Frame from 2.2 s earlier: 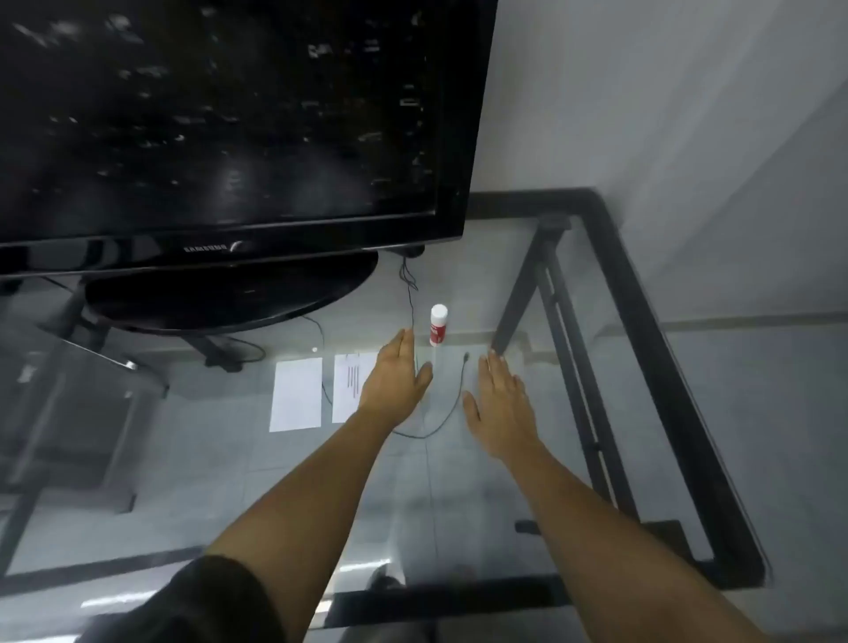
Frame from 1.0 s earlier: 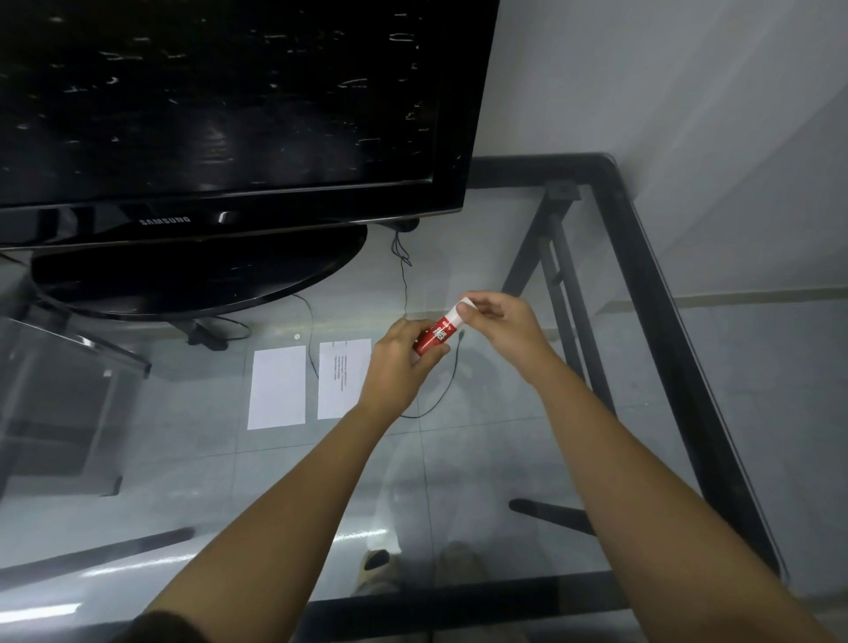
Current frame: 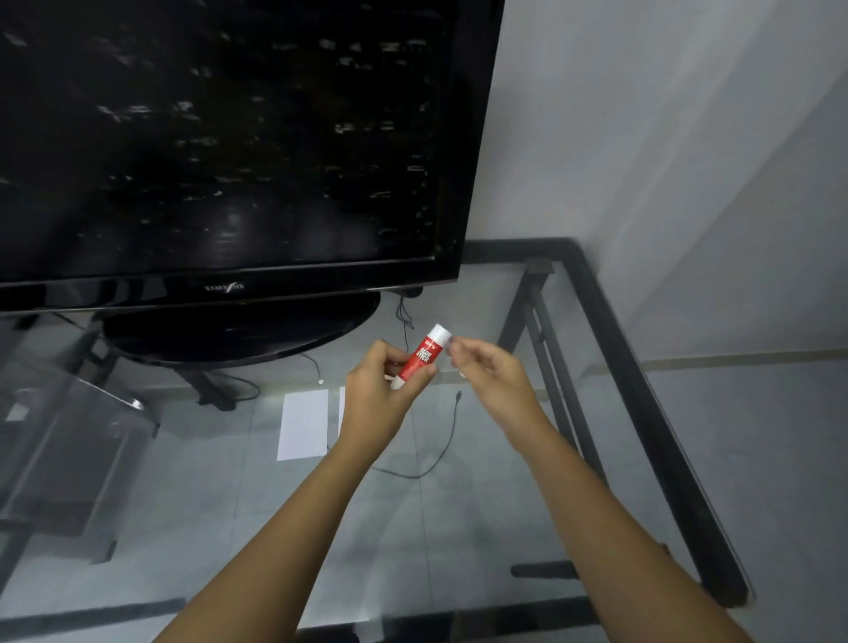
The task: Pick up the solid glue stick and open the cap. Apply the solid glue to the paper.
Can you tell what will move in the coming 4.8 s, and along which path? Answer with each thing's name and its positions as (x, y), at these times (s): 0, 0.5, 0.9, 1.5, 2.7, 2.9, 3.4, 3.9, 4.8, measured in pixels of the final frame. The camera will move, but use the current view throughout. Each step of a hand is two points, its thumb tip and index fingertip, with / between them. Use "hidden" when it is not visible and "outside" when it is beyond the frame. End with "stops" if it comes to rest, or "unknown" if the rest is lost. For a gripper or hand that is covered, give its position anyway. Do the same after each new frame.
red and white glue stick: (420, 357) (429, 365) (432, 356) (421, 367) (409, 363) (382, 358) (293, 410) (340, 424) (372, 395)
paper sheet printed on one side: (342, 414) (342, 414) (342, 414) (342, 414) (342, 414) (342, 414) (356, 418) (393, 427) (396, 428)
left hand: (435, 366)/(412, 366) (416, 371)/(418, 371) (418, 386)/(403, 381) (409, 398)/(395, 379) (398, 402)/(375, 366) (358, 387)/(348, 363) (282, 433)/(278, 423) (317, 412)/(333, 414) (385, 407)/(376, 397)
right hand: (449, 345)/(443, 340) (443, 339)/(435, 343) (446, 328)/(433, 340) (447, 337)/(434, 346) (422, 342)/(418, 339) (398, 352)/(401, 330) (360, 427)/(369, 390) (407, 450)/(412, 412) (405, 452)/(410, 408)

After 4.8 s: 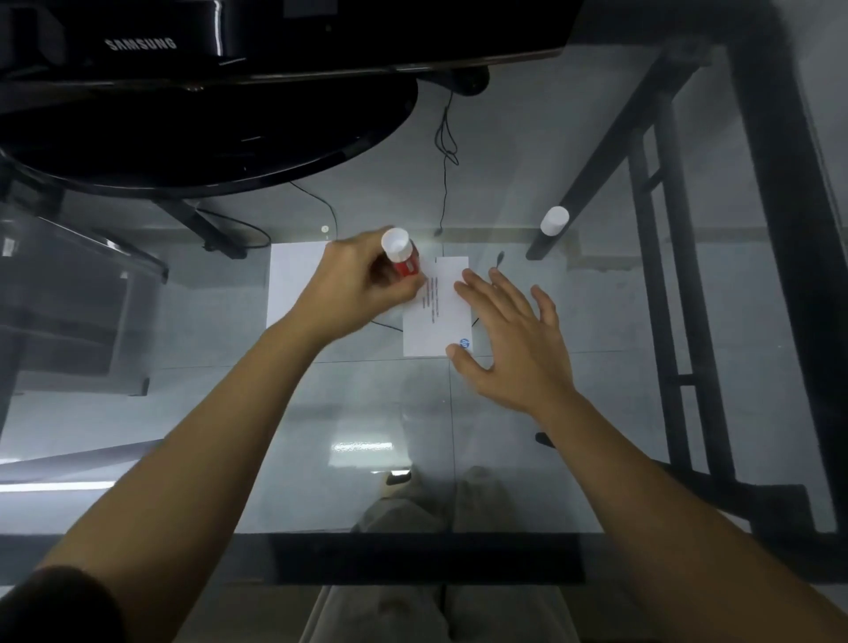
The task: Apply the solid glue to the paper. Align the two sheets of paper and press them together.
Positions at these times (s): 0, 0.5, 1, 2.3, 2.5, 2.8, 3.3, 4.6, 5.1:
red and white glue stick: (403, 256) (412, 298) (424, 304) (448, 258) (439, 228) (453, 276) (378, 244) (508, 179) (508, 179)
left hand: (424, 275)/(410, 259) (430, 311)/(417, 294) (437, 322)/(427, 310) (463, 274)/(448, 262) (457, 252)/(444, 240) (463, 296)/(450, 286) (381, 239)/(383, 234) (421, 278)/(402, 262) (411, 260)/(405, 265)
right hand: (451, 342)/(461, 278) (450, 342)/(466, 275) (449, 341)/(473, 268) (449, 342)/(481, 263) (450, 342)/(484, 262) (449, 341)/(483, 263) (451, 341)/(475, 268) (448, 342)/(470, 275) (449, 342)/(470, 275)

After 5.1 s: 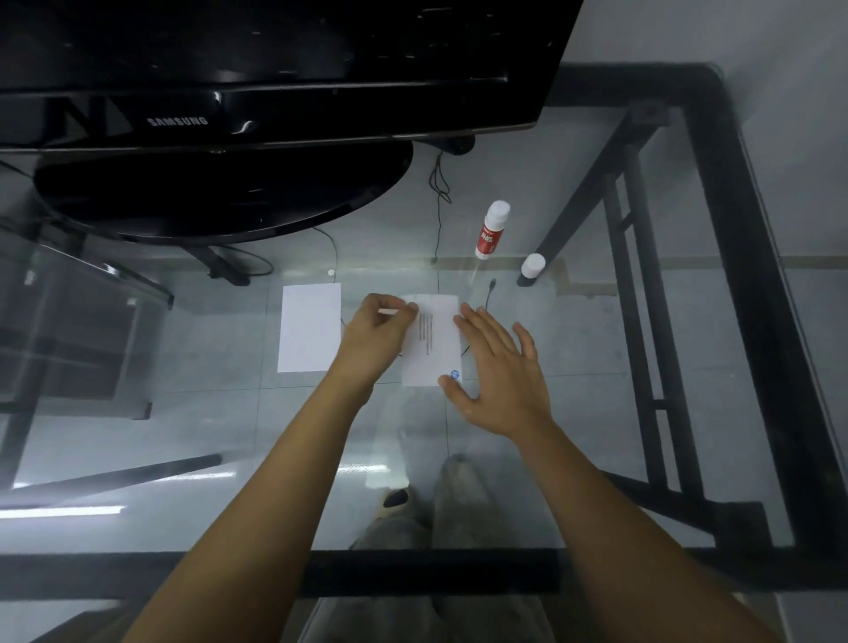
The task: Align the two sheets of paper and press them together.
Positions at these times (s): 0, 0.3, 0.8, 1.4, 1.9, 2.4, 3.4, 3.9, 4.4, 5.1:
paper sheet printed on one side: (431, 341) (433, 339) (460, 332) (512, 342) (539, 354) (441, 353) (431, 339) stops
blank white paper sheet: (310, 327) (310, 327) (310, 327) (391, 341) (426, 354) (426, 354) hidden hidden hidden hidden
left hand: (407, 302)/(402, 305) (403, 316)/(405, 314) (377, 304)/(387, 296) (383, 360)/(382, 337) (416, 323)/(409, 309) (428, 320)/(430, 324) (402, 307)/(393, 300) (403, 307)/(375, 300) stops
right hand: (441, 373)/(459, 313) (438, 374)/(463, 310) (488, 335)/(489, 326) (542, 349)/(541, 336) (551, 364)/(553, 345) (456, 374)/(454, 358) (453, 302)/(460, 306) stops

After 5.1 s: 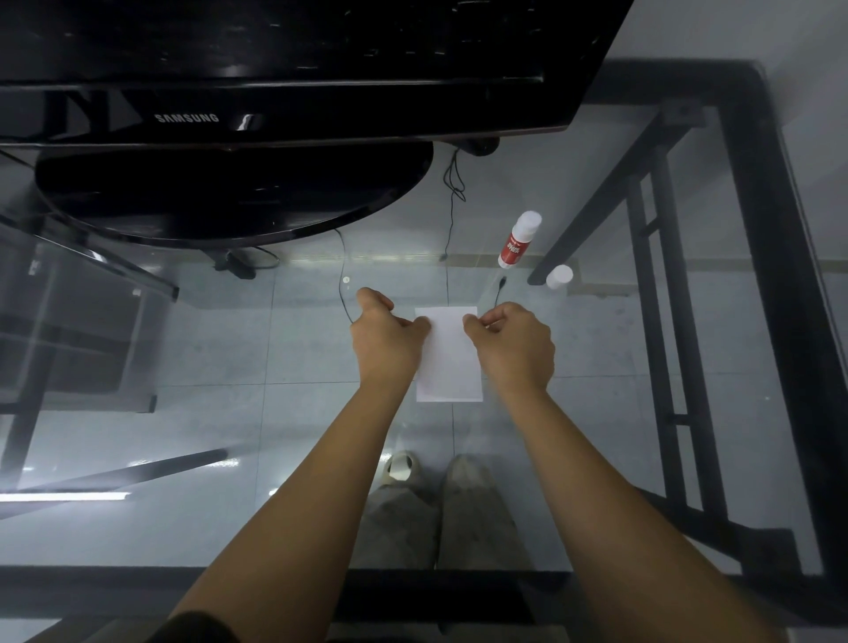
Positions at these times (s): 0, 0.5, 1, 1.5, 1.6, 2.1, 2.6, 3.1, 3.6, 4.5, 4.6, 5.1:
left hand: (418, 316)/(389, 307) (421, 316)/(390, 303) (442, 384)/(442, 317) (421, 380)/(426, 330) (428, 356)/(417, 308) (432, 361)/(420, 313) (433, 360)/(421, 312) (432, 362)/(422, 312) (432, 362)/(422, 314) (433, 356)/(439, 305) (441, 389)/(452, 335) (442, 390)/(446, 336)
right hand: (473, 310)/(483, 320) (463, 355)/(457, 309) (460, 358)/(456, 311) (463, 357)/(458, 308) (462, 357)/(460, 307) (446, 422)/(454, 363) (467, 415)/(474, 355) (460, 387)/(470, 333) (449, 363)/(455, 310) (462, 382)/(477, 310) stops

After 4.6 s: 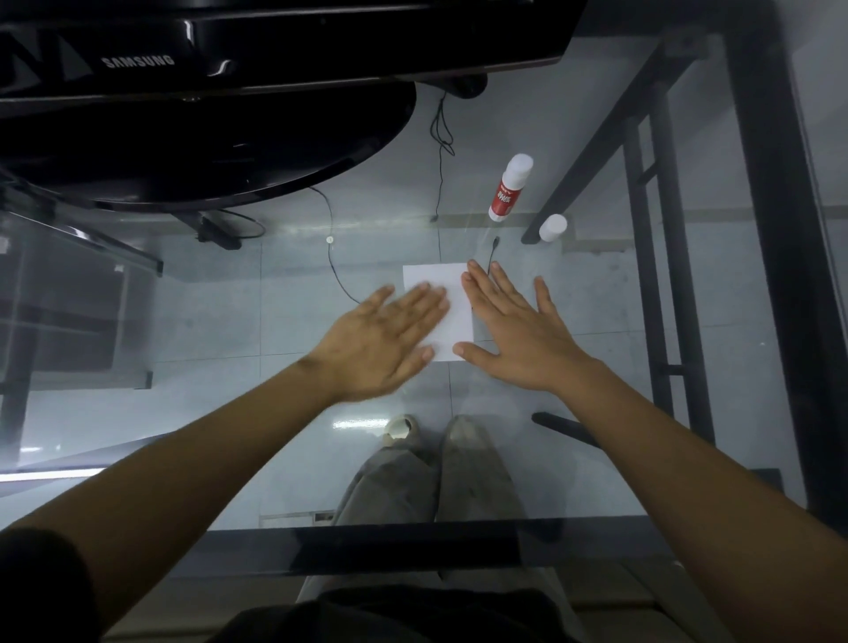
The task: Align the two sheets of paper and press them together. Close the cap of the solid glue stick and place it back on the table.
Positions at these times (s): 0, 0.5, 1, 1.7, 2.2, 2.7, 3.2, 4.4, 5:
red and white glue stick: (509, 190) (509, 190) (509, 190) (509, 190) (476, 157) (479, 112) (507, 49) (497, 46) (442, 79)
left hand: (433, 347)/(443, 292) (435, 349)/(437, 294) (420, 317)/(413, 265) (510, 214)/(489, 178) (471, 184)/(460, 163) (455, 168)/(433, 150) (420, 77)/(453, 152) (402, 16)/(437, 119) (431, 157)/(394, 122)
right hand: (454, 340)/(467, 266) (454, 340)/(467, 266) (451, 338)/(468, 264) (512, 319)/(532, 269) (539, 195)/(523, 195) (505, 72)/(493, 91) (541, 14)/(513, 29) (529, 11)/(516, 22) (546, 201)/(560, 165)

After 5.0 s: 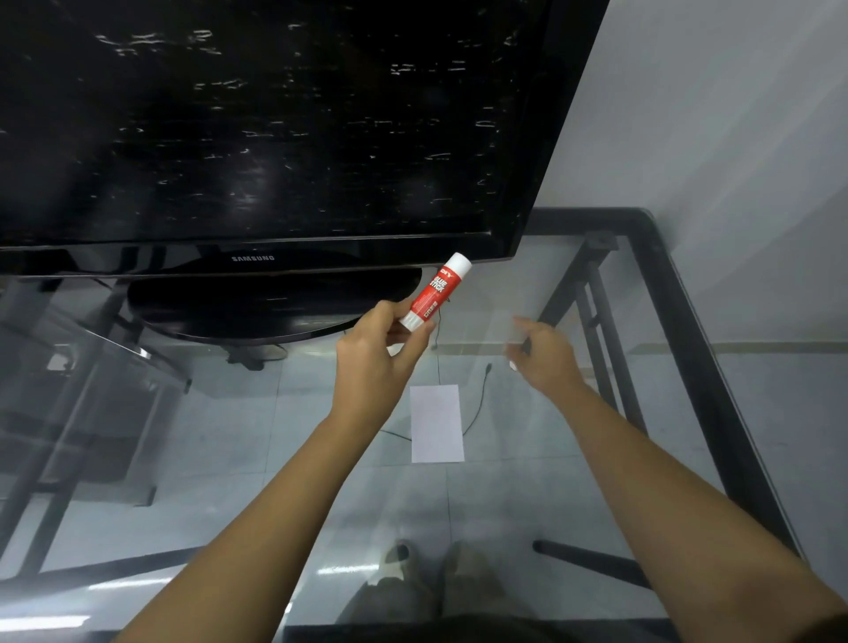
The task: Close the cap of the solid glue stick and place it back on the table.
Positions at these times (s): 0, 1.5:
red and white glue stick: (436, 292) (448, 312)
white glue stick cap: (513, 365) (482, 289)
right hand: (508, 343)/(517, 321) (482, 295)/(480, 265)

